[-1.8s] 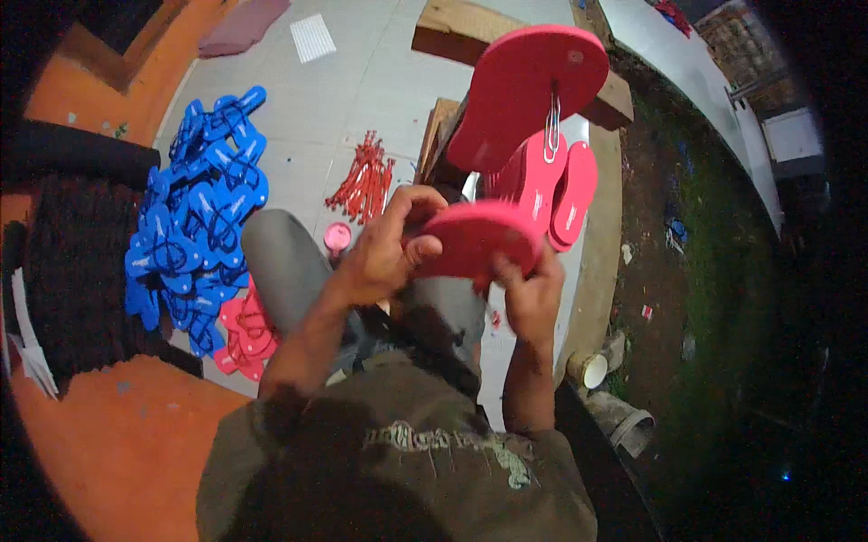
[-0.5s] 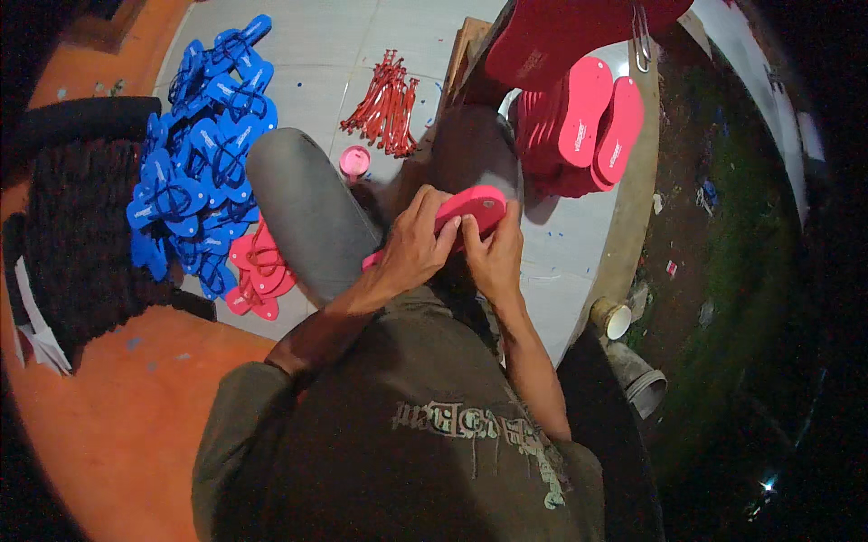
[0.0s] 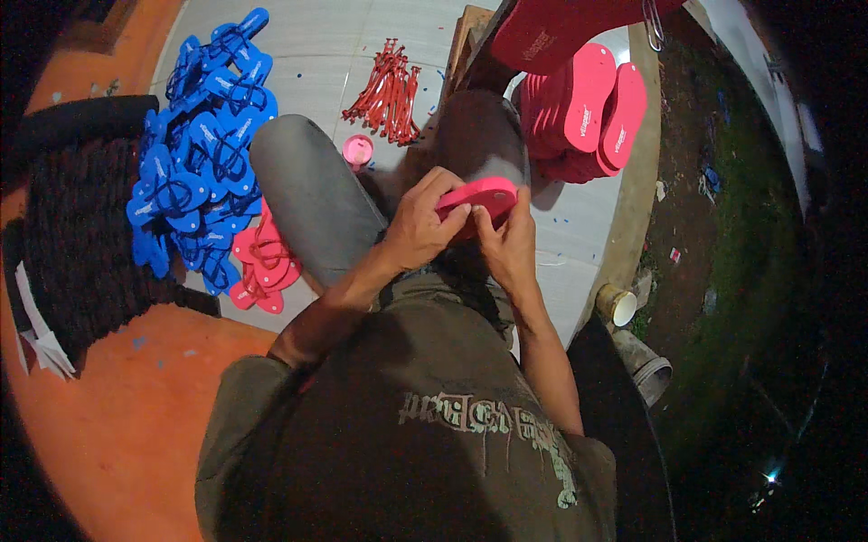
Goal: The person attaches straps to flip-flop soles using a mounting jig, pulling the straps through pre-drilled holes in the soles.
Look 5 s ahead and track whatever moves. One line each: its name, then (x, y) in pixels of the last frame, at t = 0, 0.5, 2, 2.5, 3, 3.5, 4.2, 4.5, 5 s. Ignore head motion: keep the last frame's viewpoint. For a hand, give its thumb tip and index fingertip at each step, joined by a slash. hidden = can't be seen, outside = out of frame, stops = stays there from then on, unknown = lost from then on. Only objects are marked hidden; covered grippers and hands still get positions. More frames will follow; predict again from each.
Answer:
pink flip-flop sole: (472, 206) (463, 195) (593, 128) (604, 129) (623, 140) (588, 146) (639, 126) (601, 15) outside
red flip-flop strap: hidden hidden hidden hidden hidden hidden hidden (509, 144) (472, 77)
left hand: (464, 206)/(460, 188) (460, 208)/(460, 190) (602, 114)/(629, 92) (608, 90)/(629, 64) (633, 79)/(622, 43) (617, 147)/(648, 114) (631, 56)/outside (627, 6)/outside (490, 85)/(478, 66)
right hand: (478, 205)/(500, 192) (476, 197)/(496, 185) (683, 149)/(646, 95) (669, 121)/(661, 84) (669, 93)/(650, 69) (662, 166)/(655, 115) (686, 89)/(675, 73) (649, 19)/(650, 36) (470, 122)/(474, 109)

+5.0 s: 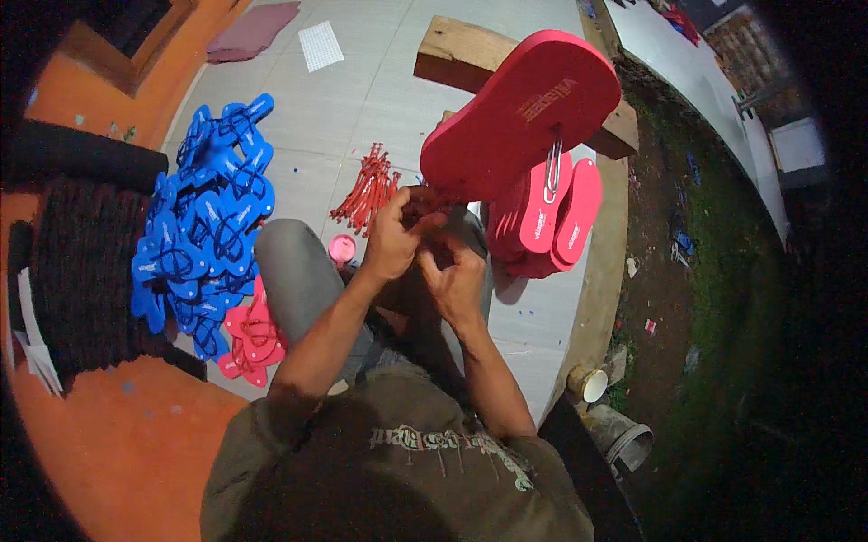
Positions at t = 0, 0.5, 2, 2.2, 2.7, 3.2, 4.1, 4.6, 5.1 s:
pink flip-flop sole: (515, 119) (515, 119) (523, 122) (521, 120) (508, 131) (516, 142) (534, 254) (583, 242) (560, 209)
red flip-flop strap: (431, 206) (442, 246) (519, 61) (555, 190) (540, 190) (496, 85) (476, 228) (505, 185) (489, 167)
left hand: (444, 215)/(437, 196) (429, 266)/(424, 268) (581, 73)/(531, 52) (607, 92)/(546, 69) (595, 85)/(553, 80) (525, 92)/(546, 88) (529, 227)/(535, 189) (547, 175)/(539, 146) (521, 166)/(532, 134)
right hand: (428, 245)/(433, 233) (428, 289)/(430, 279) (555, 162)/(542, 157) (570, 206)/(539, 190) (553, 189)/(524, 204) (604, 118)/(575, 110) (562, 230)/(585, 218) (564, 188)/(591, 160) (576, 200)/(600, 159)

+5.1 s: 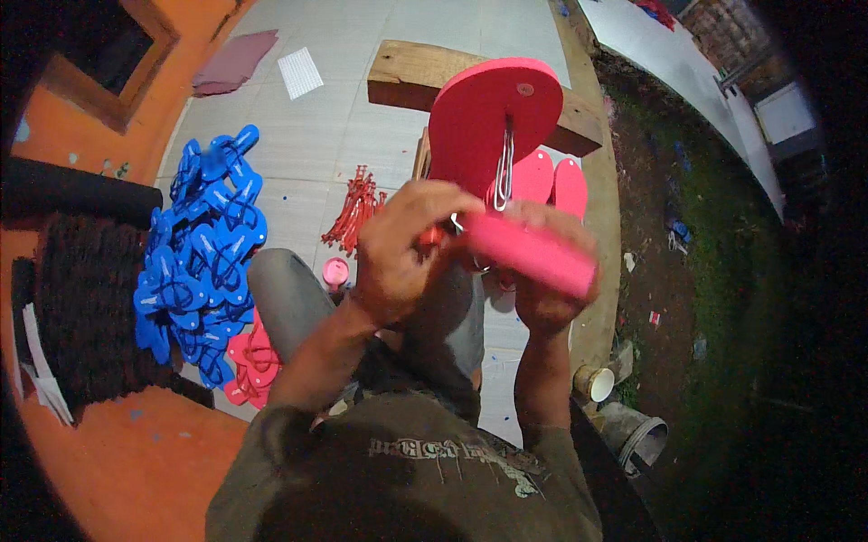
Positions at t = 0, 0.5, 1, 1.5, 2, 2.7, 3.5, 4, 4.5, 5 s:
pink flip-flop sole: (522, 251) (513, 254) (529, 134) (500, 201) (520, 214) (514, 276) (498, 324) (473, 302) (333, 285) (304, 280)
red flip-flop strap: (431, 237) (427, 279) (464, 153) (412, 240) (480, 257) (476, 295) (470, 334) (457, 303) (358, 279) (350, 279)
left hand: (464, 230)/(470, 201) (476, 270)/(481, 235) (485, 156)/(473, 139) (374, 212)/(390, 197) (481, 271)/(459, 261) (470, 207)/(470, 181) (468, 291)/(446, 271) (447, 325)/(435, 320) (314, 292)/(315, 285) (289, 268)/(295, 254)
right hand: (511, 267)/(539, 219) (518, 272)/(542, 257) (510, 172)/(551, 138) (514, 179)/(539, 157) (514, 190)/(537, 168) (513, 228)/(520, 191) (499, 300)/(510, 275) (484, 276)/(501, 257) (429, 257)/(434, 247) (406, 310)/(415, 288)

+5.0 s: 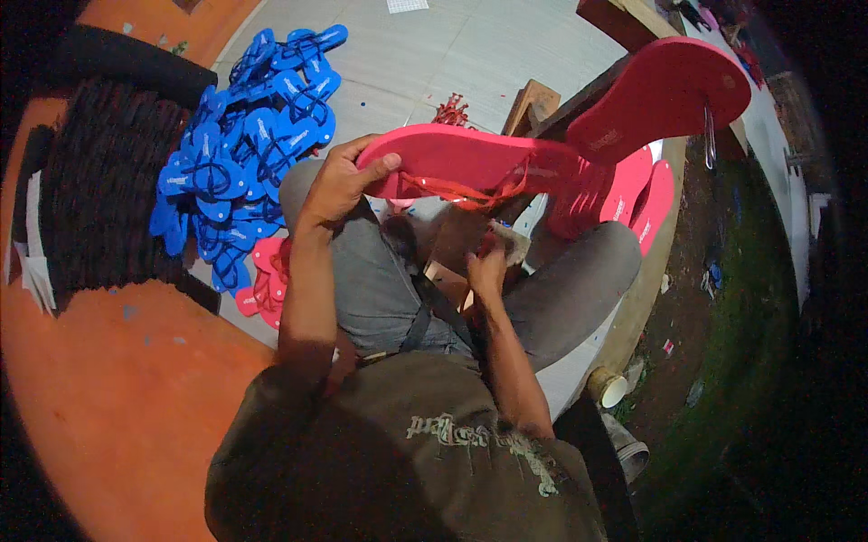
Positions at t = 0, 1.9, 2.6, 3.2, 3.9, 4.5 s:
pink flip-flop sole: (468, 163) (473, 234) (470, 266) (434, 184) (480, 231) (480, 231)
red flip-flop strap: (464, 194) (457, 251) (476, 276) (435, 179) hidden hidden
red flip-flop strap: hidden hidden hidden hidden (520, 217) (592, 130)
left hand: (399, 158)/(401, 147) (458, 171)/(458, 162) (488, 218)/(483, 205) (424, 127)/(408, 118) (469, 194)/(462, 186) (644, 145)/(636, 148)
right hand: (473, 254)/(489, 233) (514, 224)/(518, 217) (496, 241)/(494, 243) (515, 207)/(515, 207) (507, 241)/(521, 239) (712, 148)/(719, 145)

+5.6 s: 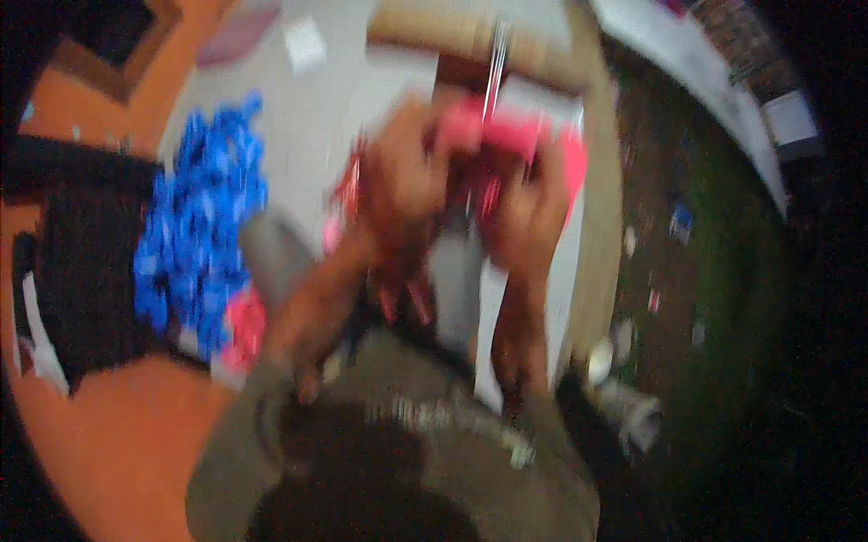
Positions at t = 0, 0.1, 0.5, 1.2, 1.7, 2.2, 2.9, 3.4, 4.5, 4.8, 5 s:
pink flip-flop sole: (488, 142) (470, 169) (469, 151) (442, 193) (180, 214) (360, 211) (440, 201) (439, 200) (465, 158) (486, 122) (477, 45)
red flip-flop strap: (404, 298) (440, 286) (412, 197) (443, 264) (250, 264) (351, 283) hidden hidden (386, 295) (408, 251) (422, 225)
left hand: (466, 125)/(457, 113) (464, 136)/(452, 126) (461, 97)/(458, 97) (441, 301)/(427, 279) (140, 239)/(142, 220) (333, 198)/(332, 187) (446, 204)/(456, 177) (439, 200)/(442, 184) (473, 133)/(442, 92) (477, 151)/(445, 96) (483, 69)/(429, 12)
right hand: (497, 153)/(505, 134) (484, 163)/(490, 139) (502, 129)/(499, 118) (472, 220)/(488, 201) (317, 247)/(323, 234) (387, 200)/(383, 184) (473, 193)/(484, 170) (482, 209)/(491, 164) (499, 138)/(507, 121) (506, 138)/(526, 124) (513, 71)/(520, 83)

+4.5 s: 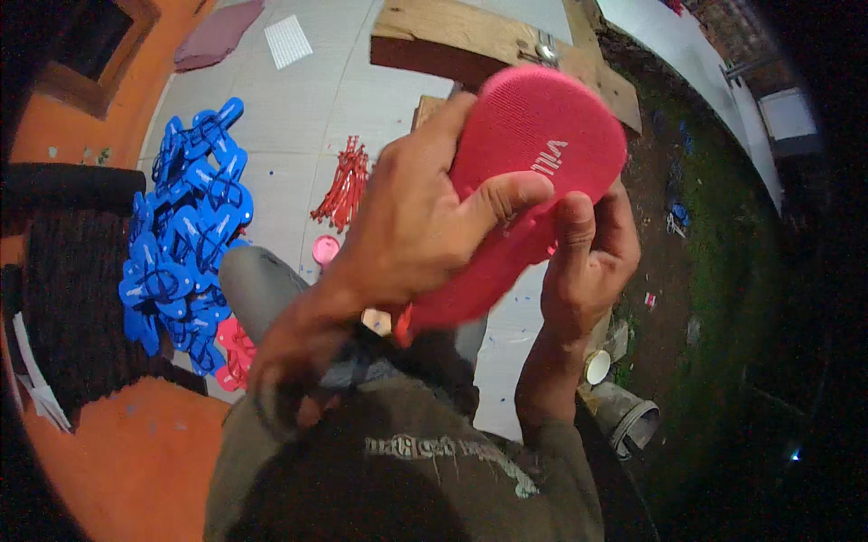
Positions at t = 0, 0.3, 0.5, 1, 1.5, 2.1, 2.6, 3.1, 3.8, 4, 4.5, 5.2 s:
pink flip-flop sole: (509, 196) (537, 157) (527, 59) (514, 96) stops
red flip-flop strap: (404, 328) (429, 280) (444, 250) (439, 230) (435, 209) (435, 209) (435, 209) (435, 209) (435, 209) (435, 209) (443, 203) (433, 202)
left hand: (537, 188)/(497, 123) (543, 213)/(510, 136) (544, 96)/(490, 17) (161, 140)/(142, 151) (177, 177)/(163, 180) (211, 158)/(207, 160) (245, 147)/(244, 154) (263, 144)/(260, 148) (289, 143)/(285, 148) (359, 169)/(361, 168) (443, 219)/(438, 206) (381, 218)/(404, 200)
right hand: (566, 195)/(571, 170) (568, 190)/(586, 170) (572, 99)/(573, 111) (343, 242)/(345, 233) (344, 274)/(341, 255) (467, 314)/(500, 236) (483, 268)/(547, 194) (491, 190)/(535, 149) (481, 237)/(501, 217) (468, 224)/(469, 214) (435, 240)/(428, 240) (547, 259)/(539, 238)

